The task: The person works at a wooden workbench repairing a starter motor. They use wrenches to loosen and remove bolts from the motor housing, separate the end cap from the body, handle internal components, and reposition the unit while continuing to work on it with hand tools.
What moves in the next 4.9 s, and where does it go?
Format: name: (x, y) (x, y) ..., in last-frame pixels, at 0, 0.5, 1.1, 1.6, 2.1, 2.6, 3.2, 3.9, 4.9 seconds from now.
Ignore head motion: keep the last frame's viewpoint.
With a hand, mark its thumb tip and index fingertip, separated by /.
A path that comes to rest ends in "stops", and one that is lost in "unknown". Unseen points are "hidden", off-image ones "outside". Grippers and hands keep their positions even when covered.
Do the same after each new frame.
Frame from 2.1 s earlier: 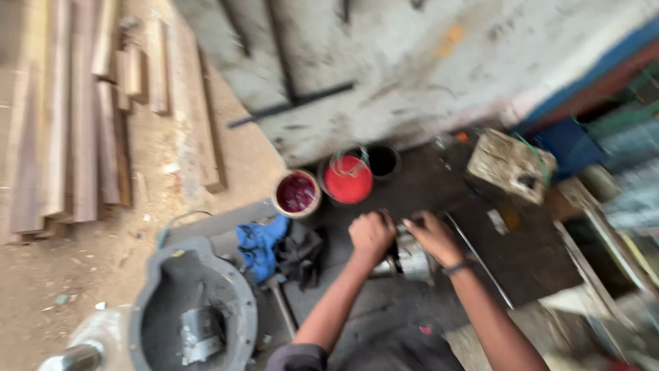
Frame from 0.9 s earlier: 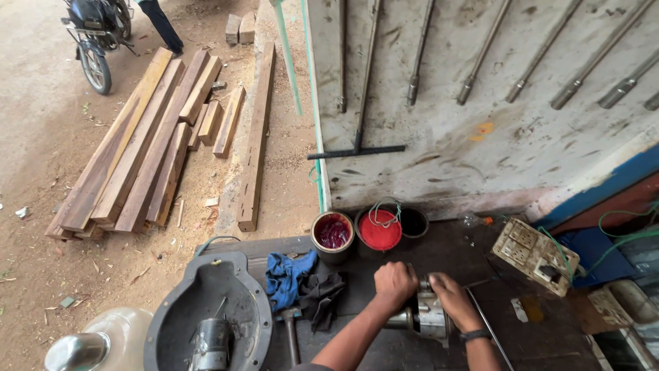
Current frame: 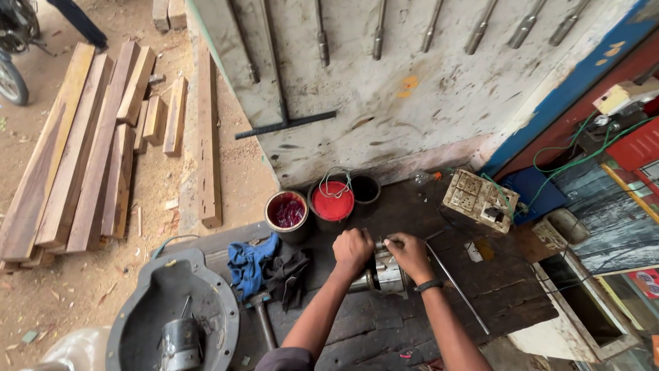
offset ring spanner: hidden hidden (426, 282) (426, 282) (426, 282) (426, 282) (425, 288) (407, 268) (403, 272)
right hand: (386, 243)/(387, 240) (386, 242)/(388, 238) (392, 240)/(388, 240) (390, 240)/(389, 236) (423, 234)/(425, 230) (428, 300)/(436, 287) (430, 294)/(419, 271) (411, 265)/(404, 257) (408, 271)/(405, 265)

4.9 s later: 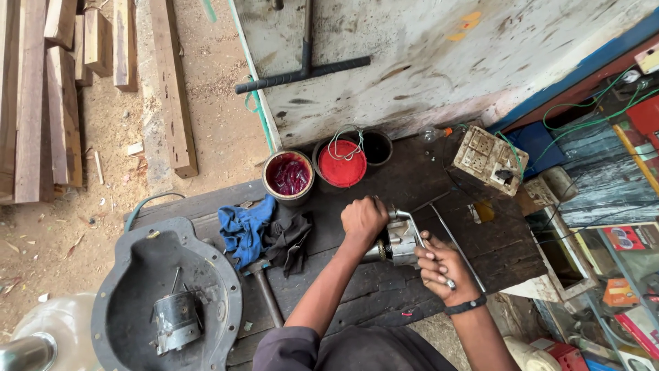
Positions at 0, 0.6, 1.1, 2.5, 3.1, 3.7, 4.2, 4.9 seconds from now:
offset ring spanner: (423, 246) (419, 242) (435, 204) (408, 190) (423, 207) (441, 220) (404, 206) (406, 204)
right hand: (427, 244)/(424, 237) (421, 245)/(419, 229) (441, 206)/(445, 202) (402, 179)/(411, 186) (407, 206)/(409, 209) (428, 219)/(432, 224) (396, 209)/(401, 213) (401, 211)/(404, 210)

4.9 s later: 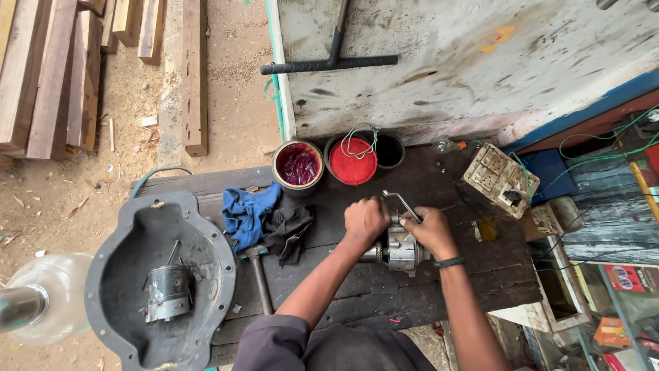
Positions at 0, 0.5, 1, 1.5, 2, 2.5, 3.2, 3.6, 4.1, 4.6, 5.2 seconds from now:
starter motor assembly: (397, 247) (396, 246) (393, 247) (380, 240) (378, 241) (396, 232) (421, 234) (413, 239) (430, 241) (422, 240) (419, 238)
offset ring spanner: (411, 211) (408, 212) (406, 214) (410, 210) (399, 211) (431, 211) (444, 234) (519, 246) (423, 272) (416, 275) (414, 273)
left hand: (382, 201)/(377, 211) (382, 203)/(376, 210) (379, 199)/(375, 207) (344, 208)/(330, 203) (339, 242)/(342, 228) (395, 242)/(388, 230) (415, 248)/(415, 239) (406, 248)/(405, 239) (423, 251)/(428, 226) (446, 242)/(441, 227) (440, 240)/(436, 227)
right hand: (404, 218)/(407, 218) (403, 217)/(408, 219) (399, 214)/(408, 221) (396, 212)/(408, 216) (397, 212)/(399, 208) (427, 214)/(418, 215) (444, 231)/(444, 229) (538, 247)/(534, 246) (433, 246)/(428, 243) (415, 242)/(417, 244) (406, 240)/(411, 237)

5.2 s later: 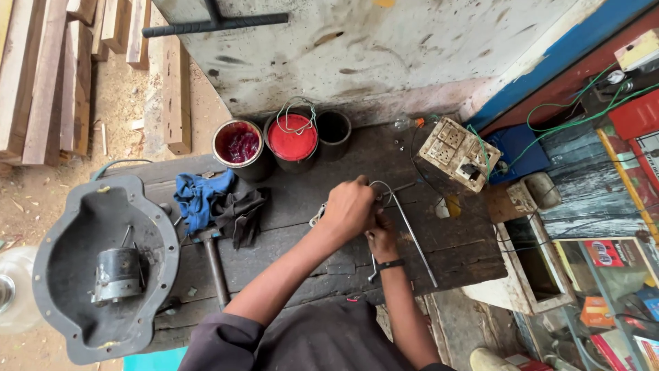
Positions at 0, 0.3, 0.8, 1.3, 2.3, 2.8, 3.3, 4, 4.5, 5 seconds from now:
offset ring spanner: (373, 255) (374, 242) (373, 232) (371, 232) (395, 256) (389, 246) (392, 217) (392, 222) (357, 270) (356, 277)
right hand: (365, 222)/(370, 219) (370, 219)/(373, 213) (365, 221)/(368, 217) (360, 218)/(368, 223) (395, 240)/(387, 236) (382, 243)/(384, 242) (382, 222)/(382, 217) (382, 225)/(382, 219) (357, 245)/(353, 244) (356, 257)/(359, 250)

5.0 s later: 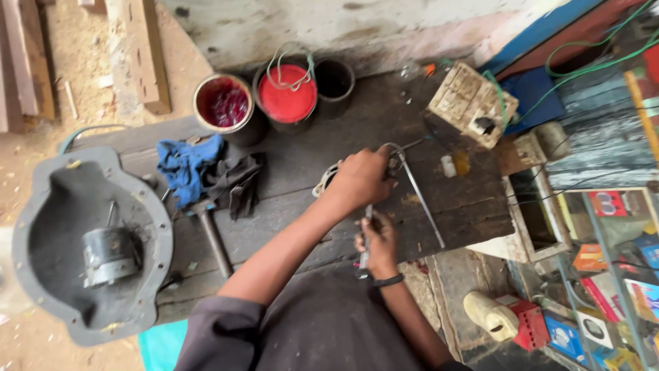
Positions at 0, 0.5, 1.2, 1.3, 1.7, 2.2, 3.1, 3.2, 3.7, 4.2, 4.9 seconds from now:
offset ring spanner: (367, 241) (379, 238) (370, 237) (367, 236) (366, 236) (403, 178) (379, 208) stops
right hand: (365, 221)/(368, 213) (371, 213)/(368, 205) (368, 213)/(368, 200) (366, 212)/(365, 201) (369, 210)/(366, 209) (402, 180)/(397, 177) (369, 196)/(375, 192) (368, 195)/(373, 191) (377, 192)/(382, 194) (381, 184)/(379, 184) (377, 190)/(378, 188)

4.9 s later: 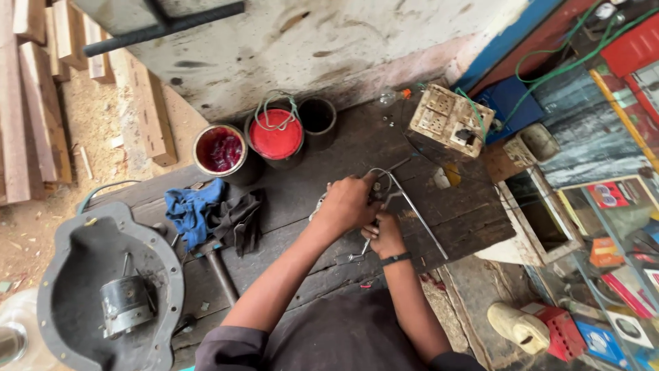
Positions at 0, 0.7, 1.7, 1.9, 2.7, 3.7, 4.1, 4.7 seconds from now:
left hand: (377, 207)/(372, 180) (378, 209)/(370, 184) (375, 214)/(380, 174) (393, 191)/(383, 178) (371, 172)/(374, 164) (382, 204)/(386, 173) stops
right hand: (372, 210)/(372, 208) (383, 200)/(373, 209) (375, 209)/(375, 211) (376, 203)/(377, 213) (373, 203)/(367, 206) stops

